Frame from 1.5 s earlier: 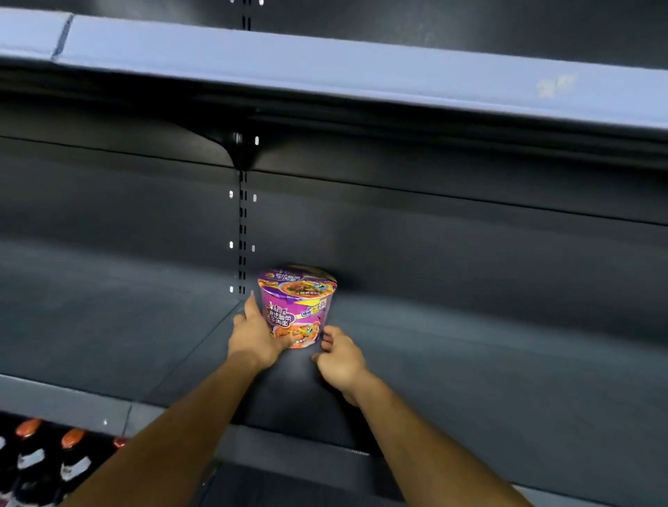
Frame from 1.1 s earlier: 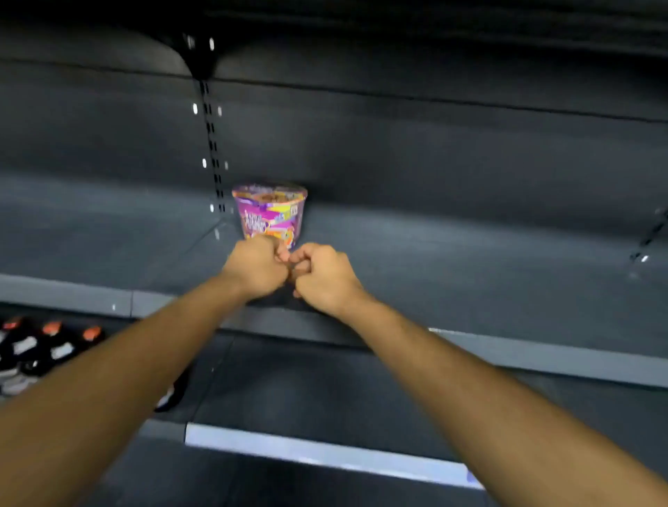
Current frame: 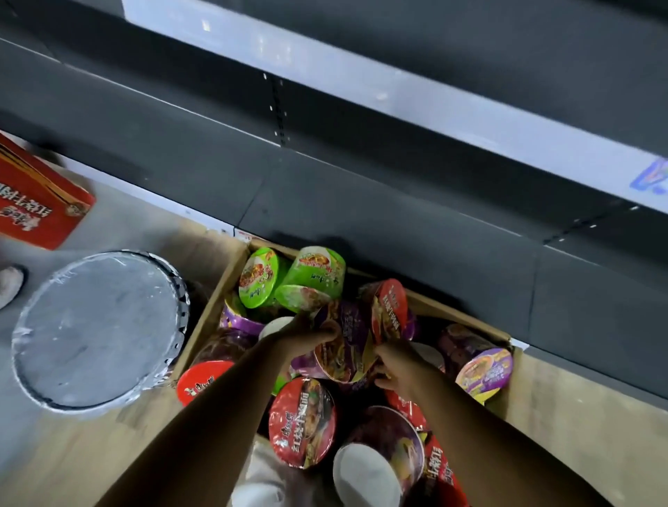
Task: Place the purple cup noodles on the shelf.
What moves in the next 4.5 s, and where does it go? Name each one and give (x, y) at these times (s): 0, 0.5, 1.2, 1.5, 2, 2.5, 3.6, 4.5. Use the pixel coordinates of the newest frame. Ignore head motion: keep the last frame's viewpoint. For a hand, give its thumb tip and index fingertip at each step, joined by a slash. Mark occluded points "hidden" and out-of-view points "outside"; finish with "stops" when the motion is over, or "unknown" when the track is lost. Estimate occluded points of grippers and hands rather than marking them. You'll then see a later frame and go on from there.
right hand: (377, 351)/(372, 346) (369, 338)/(359, 338) unknown

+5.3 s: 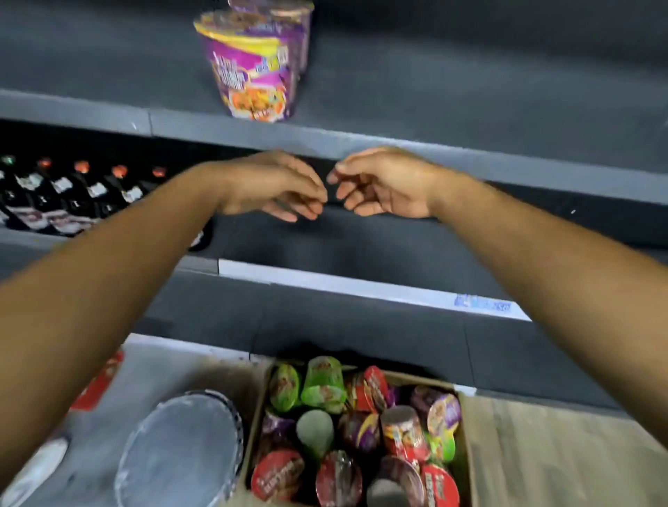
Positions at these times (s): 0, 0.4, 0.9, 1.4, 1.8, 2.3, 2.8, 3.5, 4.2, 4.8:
left hand: (325, 193)/(327, 200) (369, 394)/(356, 388) (409, 456)/(394, 457) (421, 460)/(407, 456) (443, 375)/(410, 384) (439, 187)/(454, 215) outside outside outside outside
right hand: (334, 166)/(330, 179) (384, 387)/(382, 386) unknown

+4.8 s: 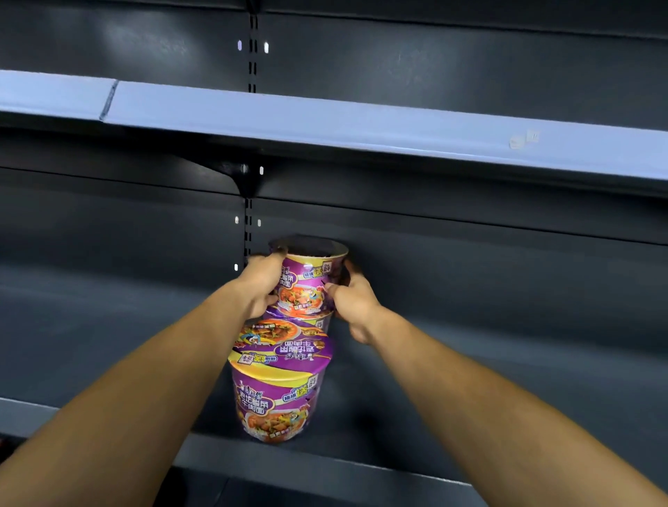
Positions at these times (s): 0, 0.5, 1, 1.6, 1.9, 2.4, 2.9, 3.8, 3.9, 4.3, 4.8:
left hand: (284, 247)/(284, 261) (283, 244)/(288, 265) (314, 310)/(320, 322) outside outside outside outside outside outside outside (629, 504)/(536, 466)
right hand: (324, 284)/(329, 267) (319, 290)/(327, 275) (377, 331)/(372, 335) outside outside outside outside outside outside outside outside/(641, 501)

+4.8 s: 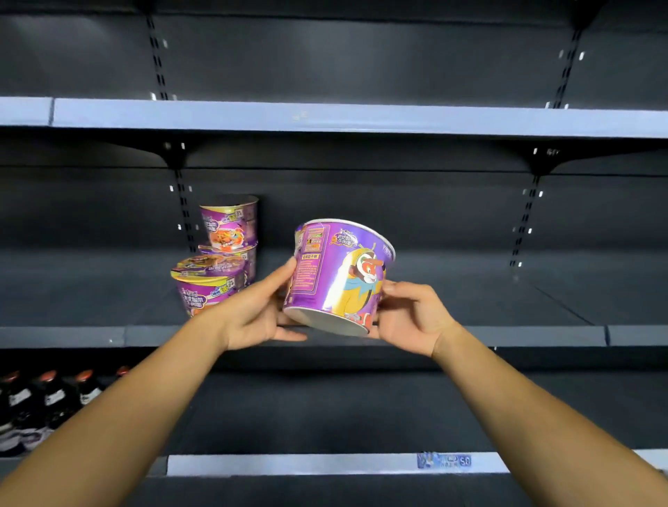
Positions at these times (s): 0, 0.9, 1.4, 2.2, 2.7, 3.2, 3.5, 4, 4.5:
left hand: (308, 264)/(322, 283) (187, 221)/(183, 205) (200, 253)/(174, 228) (202, 272)/(186, 233) (201, 276)/(187, 248) (226, 296)/(224, 300) (346, 483)/(344, 486) outside outside
right hand: (382, 297)/(356, 283) (213, 230)/(233, 220) (195, 257)/(226, 235) (197, 260)/(221, 238) (206, 263)/(224, 240) (278, 332)/(281, 335) (357, 471)/(356, 476) outside outside

